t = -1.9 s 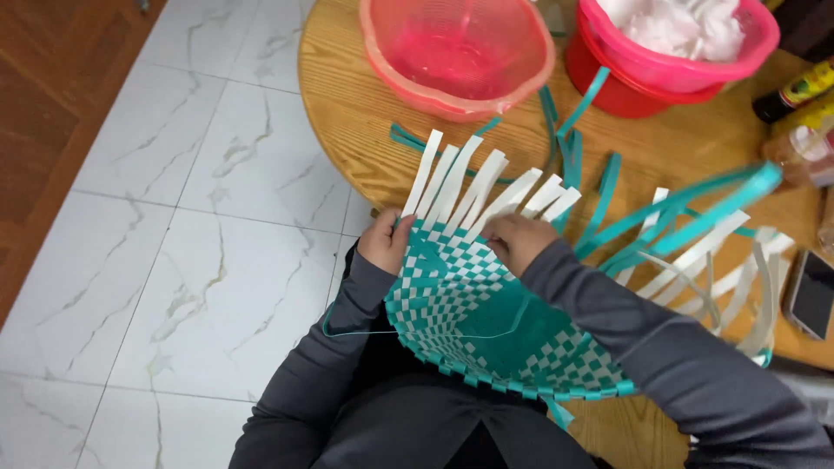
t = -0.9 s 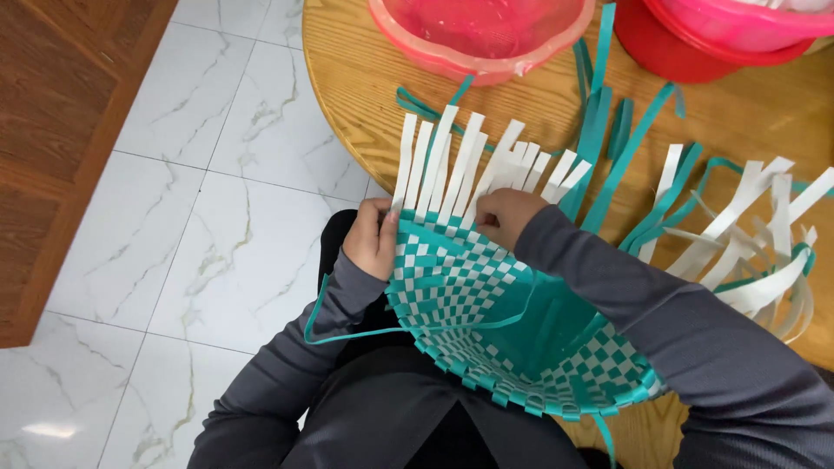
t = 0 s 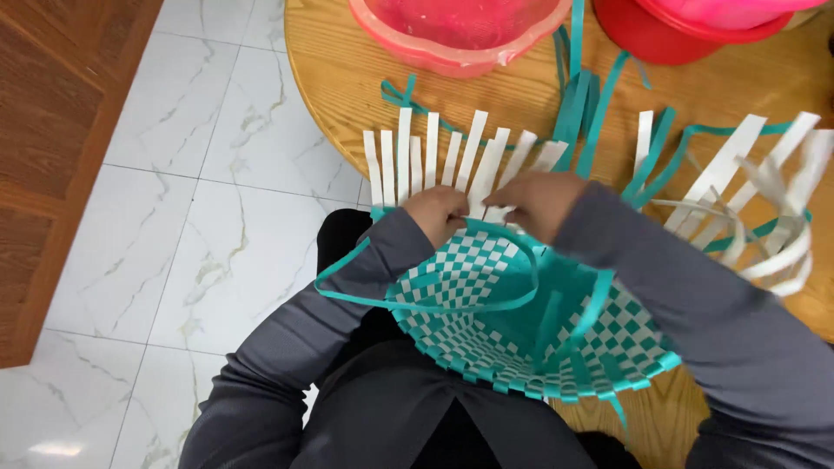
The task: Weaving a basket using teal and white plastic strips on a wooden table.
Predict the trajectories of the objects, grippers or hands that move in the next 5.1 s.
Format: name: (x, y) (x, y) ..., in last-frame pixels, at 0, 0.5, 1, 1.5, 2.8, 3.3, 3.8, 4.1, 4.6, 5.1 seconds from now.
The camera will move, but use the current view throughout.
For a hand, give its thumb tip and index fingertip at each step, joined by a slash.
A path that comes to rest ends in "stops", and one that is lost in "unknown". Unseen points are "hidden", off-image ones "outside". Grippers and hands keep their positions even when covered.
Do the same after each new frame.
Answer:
teal and white woven basket: (524, 310) (520, 307) (538, 310) (504, 309) (499, 307) stops
left hand: (464, 221)/(465, 216) (462, 224)/(462, 225) (465, 225)/(461, 224) (466, 227)/(470, 219) (471, 220)/(471, 224) (470, 216)/(470, 219) (472, 217)/(469, 220) (471, 221)/(470, 225) (462, 234)/(465, 224) (458, 249)/(460, 225)
right hand: (506, 222)/(492, 211) (574, 379)/(582, 371) (539, 373)/(516, 378) (501, 216)/(483, 207) (497, 215)/(497, 221) (498, 235)/(498, 237) (500, 260)/(493, 269) (524, 225)/(511, 221) (491, 234)/(489, 224) (494, 233)/(489, 228)

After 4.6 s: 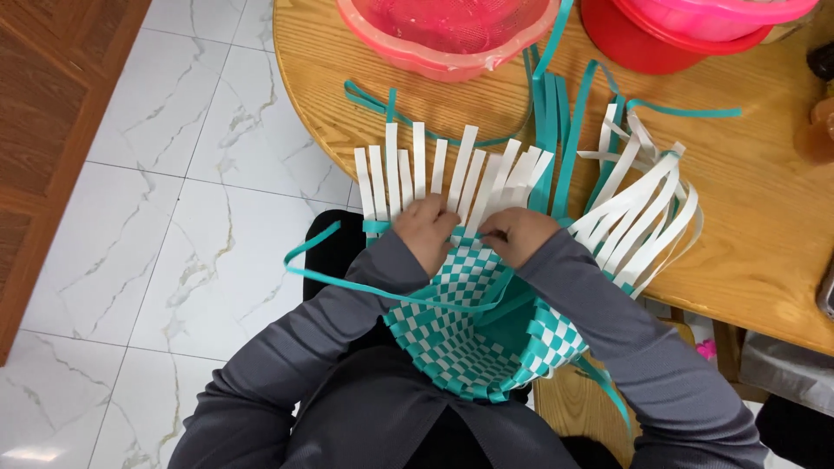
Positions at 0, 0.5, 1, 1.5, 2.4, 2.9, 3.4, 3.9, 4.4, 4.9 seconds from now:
left hand: (452, 235)/(456, 225) (448, 250)/(451, 226) (470, 227)/(467, 228) (486, 239)/(493, 223) (492, 236)/(487, 233) (484, 235)/(489, 233) (495, 234)/(498, 232) (475, 224)/(487, 215) (381, 228)/(383, 215) (397, 226)/(392, 203)
right hand: (481, 235)/(480, 225) (485, 234)/(480, 229) (486, 235)/(483, 230) (509, 212)/(515, 196) (507, 264)/(509, 257) (527, 248)/(548, 239) (511, 305)/(505, 252) (497, 236)/(514, 222) stops

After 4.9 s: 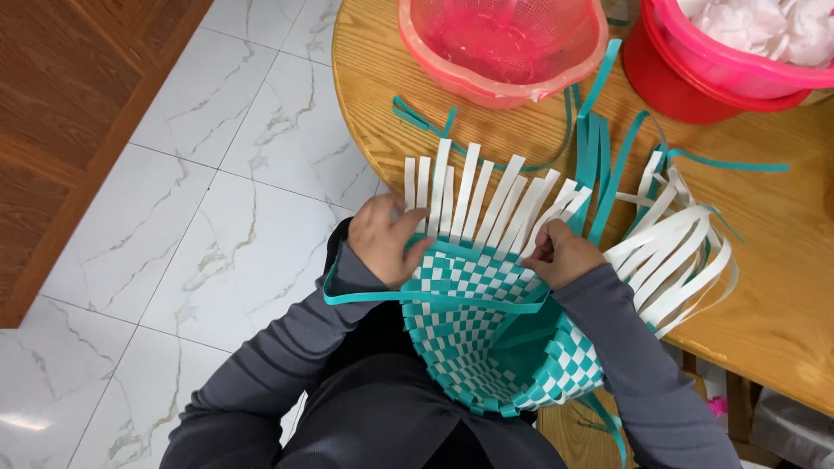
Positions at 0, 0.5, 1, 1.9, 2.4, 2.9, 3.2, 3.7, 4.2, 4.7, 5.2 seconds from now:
teal and white woven basket: (499, 323) (505, 337) (507, 335) (507, 333) (514, 337) (513, 345) (514, 349) (508, 346) stops
left hand: (431, 236)/(429, 214) (522, 264)/(518, 251) (526, 259)/(543, 248) (540, 265)/(538, 259) (540, 260)/(542, 262) (536, 261)/(533, 258) (537, 260)/(532, 256) (537, 264)/(536, 257) (529, 266)/(543, 261) (510, 274)/(543, 254) (550, 277)/(540, 275)
right hand: (527, 263)/(541, 248) (534, 263)/(546, 248) (560, 251)/(556, 238) (546, 231)/(565, 217) (560, 257)/(565, 257) (564, 295)/(563, 289) (548, 314)/(549, 302) (559, 294)/(558, 274) (555, 300)/(550, 285) (561, 290)/(556, 285) (547, 281)/(553, 282)

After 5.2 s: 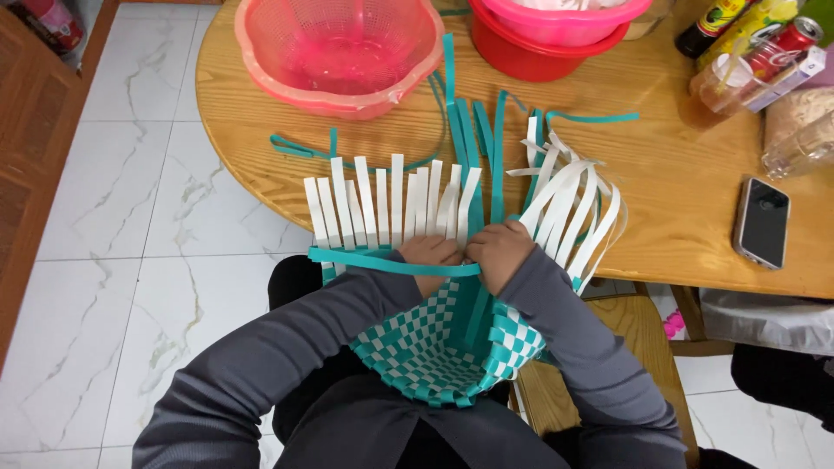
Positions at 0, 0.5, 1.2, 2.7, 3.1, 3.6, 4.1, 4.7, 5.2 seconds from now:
left hand: (464, 256)/(456, 257) (465, 248)/(461, 246) (463, 247)/(472, 233) (473, 251)/(452, 253) (474, 250)/(465, 248) (475, 245)/(462, 253) (470, 244)/(457, 257) (329, 283)/(326, 275) (325, 269)/(319, 249)
right hand: (464, 261)/(471, 259) (484, 272)/(477, 245) (526, 280)/(510, 280) (493, 233)/(499, 229) (493, 259)/(490, 258) (485, 248)/(490, 226) (496, 257)/(490, 240) (493, 255)/(493, 235) (477, 256)/(471, 242)

